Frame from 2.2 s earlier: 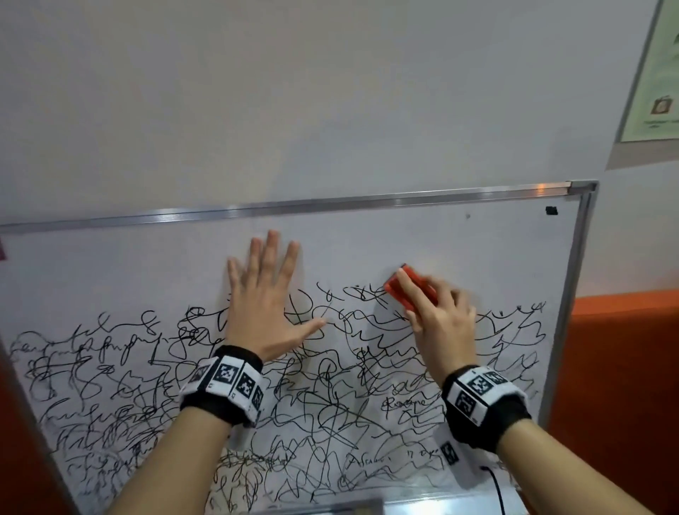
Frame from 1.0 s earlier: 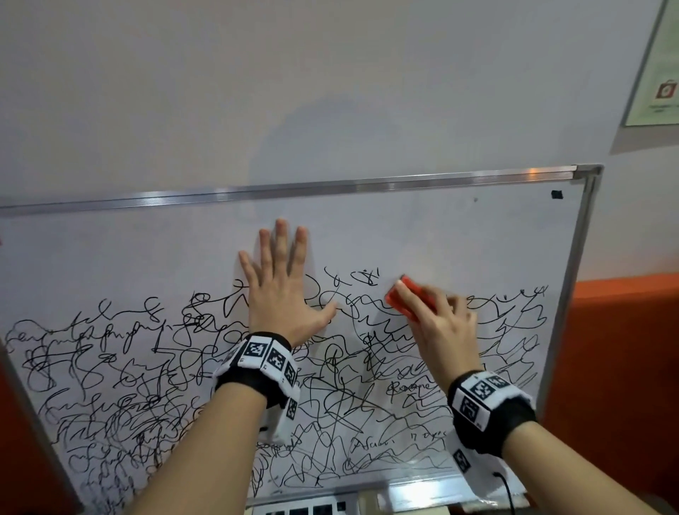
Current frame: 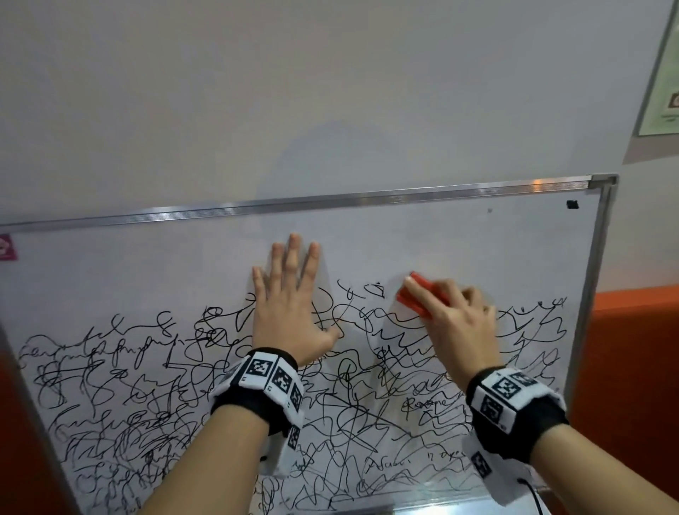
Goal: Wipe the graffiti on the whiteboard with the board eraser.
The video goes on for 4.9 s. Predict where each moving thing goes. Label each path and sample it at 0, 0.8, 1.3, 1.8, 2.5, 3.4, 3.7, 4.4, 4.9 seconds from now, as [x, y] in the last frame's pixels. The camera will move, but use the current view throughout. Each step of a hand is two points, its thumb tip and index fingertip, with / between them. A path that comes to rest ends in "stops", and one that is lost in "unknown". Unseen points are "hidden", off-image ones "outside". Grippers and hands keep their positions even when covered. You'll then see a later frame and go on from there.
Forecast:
orange board eraser: [422, 295] [392, 284] [389, 292] [384, 276] [362, 278] [350, 327] [351, 331] [348, 331] [352, 293]
left hand: [338, 332]/[311, 243] [326, 337]/[310, 254] [332, 335]/[308, 254] [335, 337]/[309, 254] [329, 339]/[308, 256] [318, 359]/[277, 265] [318, 355]/[279, 268] [321, 350]/[279, 268] [324, 343]/[278, 269]
right hand: [426, 321]/[411, 278] [407, 313]/[382, 271] [404, 314]/[373, 282] [390, 297]/[373, 262] [372, 303]/[349, 263] [334, 340]/[351, 310] [336, 346]/[353, 315] [334, 347]/[348, 313] [344, 312]/[350, 277]

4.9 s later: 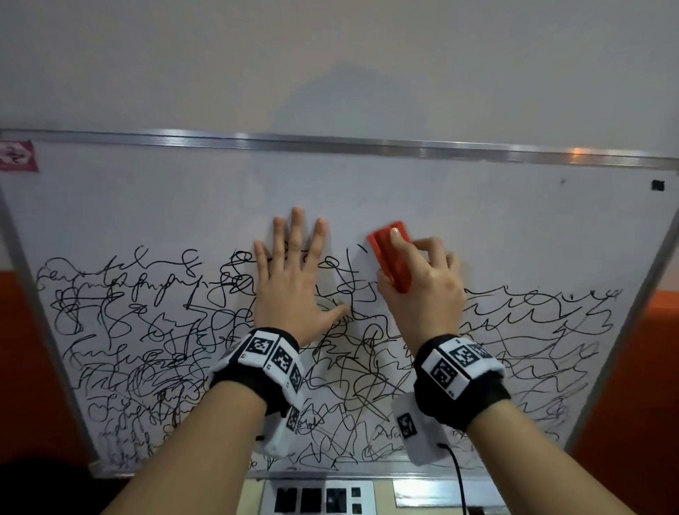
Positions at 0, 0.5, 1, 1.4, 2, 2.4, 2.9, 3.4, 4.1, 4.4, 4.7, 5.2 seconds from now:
orange board eraser: [394, 255] [359, 273] [370, 293] [364, 274] [355, 297] [342, 304] [329, 273] [321, 286] [312, 275] [306, 254] [304, 274] [286, 273]
left hand: [355, 304]/[317, 218] [349, 307]/[317, 220] [330, 306]/[315, 224] [262, 291]/[259, 205] [264, 299]/[261, 209] [267, 295]/[259, 211] [270, 301]/[260, 215] [263, 301]/[260, 216] [257, 302]/[260, 219] [252, 301]/[259, 220] [248, 301]/[259, 222] [246, 301]/[258, 223]
right hand: [382, 274]/[394, 237] [355, 297]/[361, 257] [365, 313]/[370, 274] [354, 293]/[365, 257] [342, 316]/[353, 278] [330, 324]/[340, 287] [318, 290]/[331, 255] [314, 308]/[322, 271] [305, 300]/[309, 260] [302, 277]/[310, 240] [300, 295]/[305, 258] [290, 301]/[282, 262]

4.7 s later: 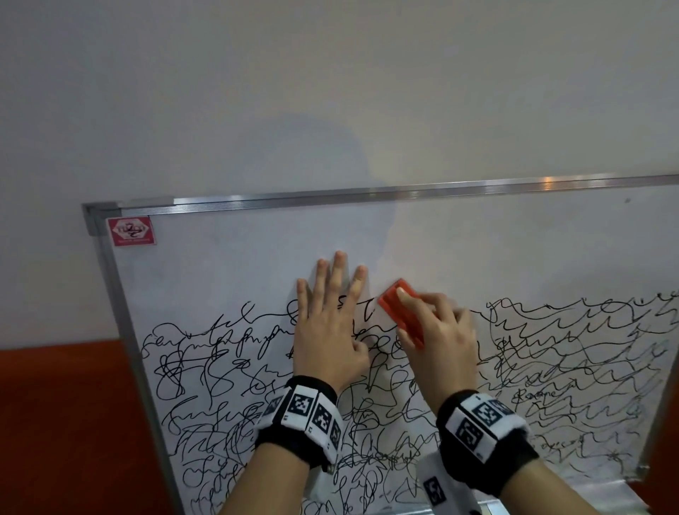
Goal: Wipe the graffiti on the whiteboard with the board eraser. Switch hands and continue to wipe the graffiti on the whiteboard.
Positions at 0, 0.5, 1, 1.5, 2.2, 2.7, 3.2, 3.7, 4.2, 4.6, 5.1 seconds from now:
orange board eraser: [403, 310] [384, 311] [394, 316] [360, 324] [352, 318] [330, 348] [301, 328] [313, 339] [320, 346] [314, 339] [305, 333]
left hand: [352, 343]/[360, 266] [351, 343]/[360, 267] [338, 336]/[334, 265] [333, 370]/[293, 281] [330, 369]/[292, 281] [310, 365]/[319, 309] [305, 349]/[276, 327] [319, 362]/[294, 332] [325, 369]/[303, 318] [315, 363]/[295, 312] [303, 361]/[279, 307]
right hand: [400, 331]/[405, 295] [390, 338]/[383, 301] [392, 337]/[390, 304] [367, 351]/[357, 315] [360, 343]/[347, 307] [325, 366]/[324, 330] [391, 315]/[381, 245] [390, 313]/[373, 236] stops

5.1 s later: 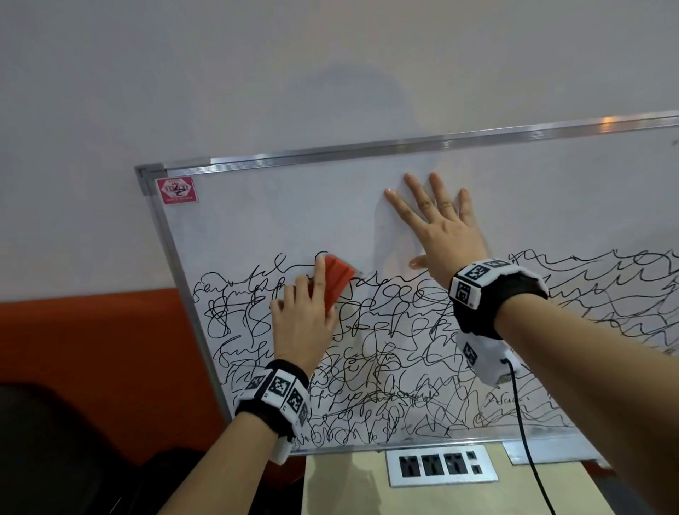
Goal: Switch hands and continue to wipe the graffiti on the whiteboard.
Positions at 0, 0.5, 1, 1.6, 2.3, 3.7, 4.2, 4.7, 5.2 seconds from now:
orange board eraser: [332, 282] [326, 290] [323, 284] [291, 290] [297, 266] [287, 271] [253, 278] [247, 277] [244, 291]
left hand: [331, 308]/[309, 259] [342, 306]/[306, 268] [338, 304]/[297, 267] [296, 311]/[267, 268] [274, 291]/[288, 242] [291, 301]/[269, 254] [263, 303]/[230, 263] [242, 308]/[226, 258] [252, 314]/[221, 277]

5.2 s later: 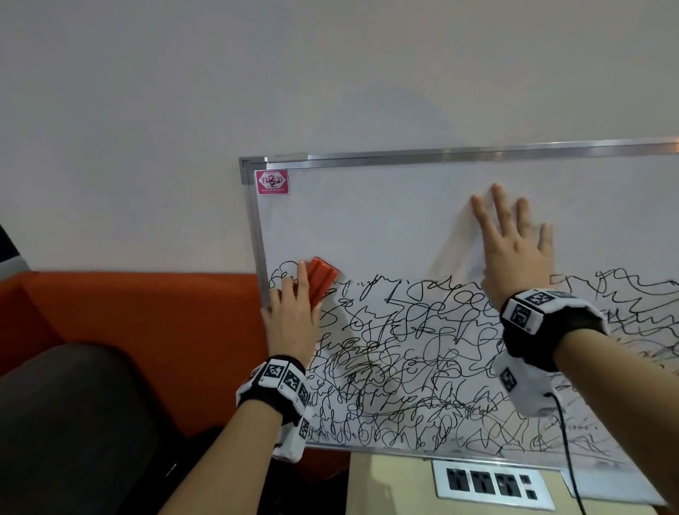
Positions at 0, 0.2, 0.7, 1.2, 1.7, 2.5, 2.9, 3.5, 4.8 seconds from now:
orange board eraser: [316, 282] [305, 276] [296, 292] [323, 288] [299, 295] [282, 287] [285, 288] [289, 292] [312, 303]
left hand: [321, 305]/[297, 266] [316, 298]/[285, 262] [307, 309]/[276, 275] [331, 307]/[302, 269] [316, 305]/[276, 276] [300, 297]/[257, 279] [302, 295]/[258, 283] [308, 299]/[264, 284] [329, 317]/[287, 285]
right hand: [497, 267]/[481, 197] [418, 257]/[407, 225] [418, 266]/[411, 242] [422, 266]/[410, 242] stops

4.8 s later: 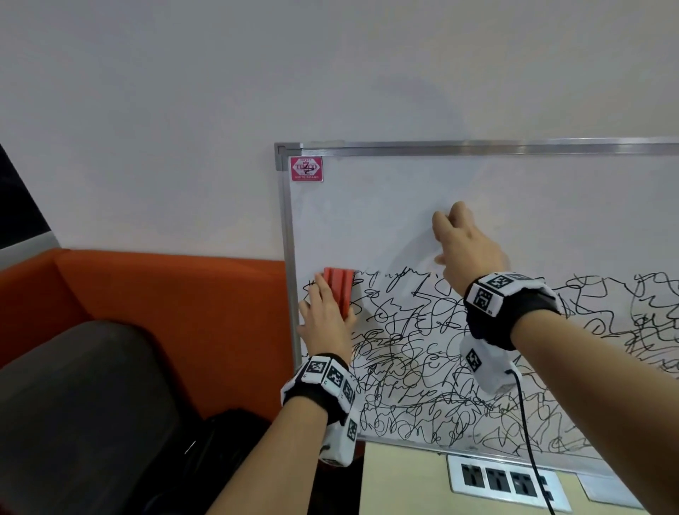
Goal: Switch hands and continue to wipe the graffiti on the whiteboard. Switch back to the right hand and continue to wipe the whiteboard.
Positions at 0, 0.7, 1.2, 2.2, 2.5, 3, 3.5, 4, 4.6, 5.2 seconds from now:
orange board eraser: [338, 292] [355, 288] [369, 292] [383, 274] [365, 271] [381, 281] [389, 290] [403, 296] [417, 291] [415, 288]
left hand: [354, 306]/[314, 274] [370, 303]/[335, 269] [399, 288]/[358, 288] [308, 284]/[322, 230] [310, 288]/[329, 228] [313, 290]/[327, 228] [319, 291]/[326, 231] [326, 290]/[326, 234] [344, 297]/[332, 234] [371, 310]/[375, 234]
right hand: [457, 257]/[443, 233] [430, 280]/[412, 247] [375, 356]/[400, 273] [388, 298]/[387, 251] [382, 297]/[369, 252] [397, 306]/[383, 262] [405, 316]/[390, 271] [413, 322]/[401, 275] [415, 316]/[417, 272] [410, 314]/[416, 269]

